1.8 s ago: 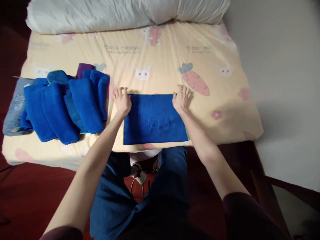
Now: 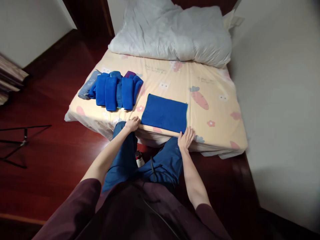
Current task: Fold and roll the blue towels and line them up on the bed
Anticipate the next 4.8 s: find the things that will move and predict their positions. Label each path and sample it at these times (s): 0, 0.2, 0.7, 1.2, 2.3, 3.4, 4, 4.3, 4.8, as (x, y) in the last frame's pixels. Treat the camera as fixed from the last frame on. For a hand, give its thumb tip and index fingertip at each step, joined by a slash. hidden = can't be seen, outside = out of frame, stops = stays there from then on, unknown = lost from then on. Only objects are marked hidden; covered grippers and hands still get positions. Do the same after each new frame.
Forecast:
left hand: (138, 125)/(141, 120) (140, 124)/(144, 121) (145, 123)/(150, 120) (146, 124)/(150, 121) (144, 118)/(145, 118) (143, 115)/(142, 118) (143, 116)/(142, 117) (145, 123)/(146, 116) (145, 123)/(149, 116)
right hand: (181, 133)/(185, 127) (182, 136)/(181, 129) (183, 133)/(181, 127) (182, 132)/(179, 126) (185, 132)/(182, 129) (187, 126)/(186, 128) (187, 126)/(186, 127) (186, 131)/(186, 126) (182, 132)/(182, 125)

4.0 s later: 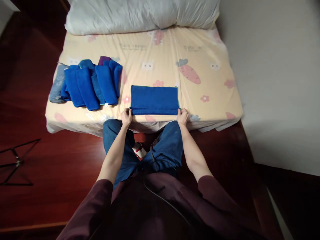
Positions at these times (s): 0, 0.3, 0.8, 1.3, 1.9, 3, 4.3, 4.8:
blue towel with green trim: (154, 100) (155, 100) (154, 100) (153, 102) (154, 104) (154, 102) (155, 102) (152, 107)
left hand: (131, 109)/(130, 109) (135, 115)/(134, 107) (135, 115)/(138, 107) (132, 116)/(136, 111) (130, 114)/(132, 113) (129, 108)/(128, 113) (132, 112)/(137, 106) (127, 117)/(131, 112)
right hand: (180, 108)/(179, 109) (180, 113)/(179, 108) (175, 115)/(175, 108) (178, 116)/(175, 110) (181, 116)/(177, 112) (181, 110)/(181, 114) (177, 114)/(174, 107) (179, 116)/(177, 112)

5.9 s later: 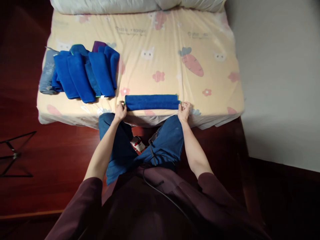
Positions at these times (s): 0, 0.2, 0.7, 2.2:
left hand: (125, 105)/(125, 103) (125, 105)/(124, 101) (130, 110)/(134, 101) (124, 99)/(124, 94)
right hand: (180, 104)/(183, 102) (182, 105)/(184, 102) (174, 111)/(173, 102) (176, 102)/(177, 100)

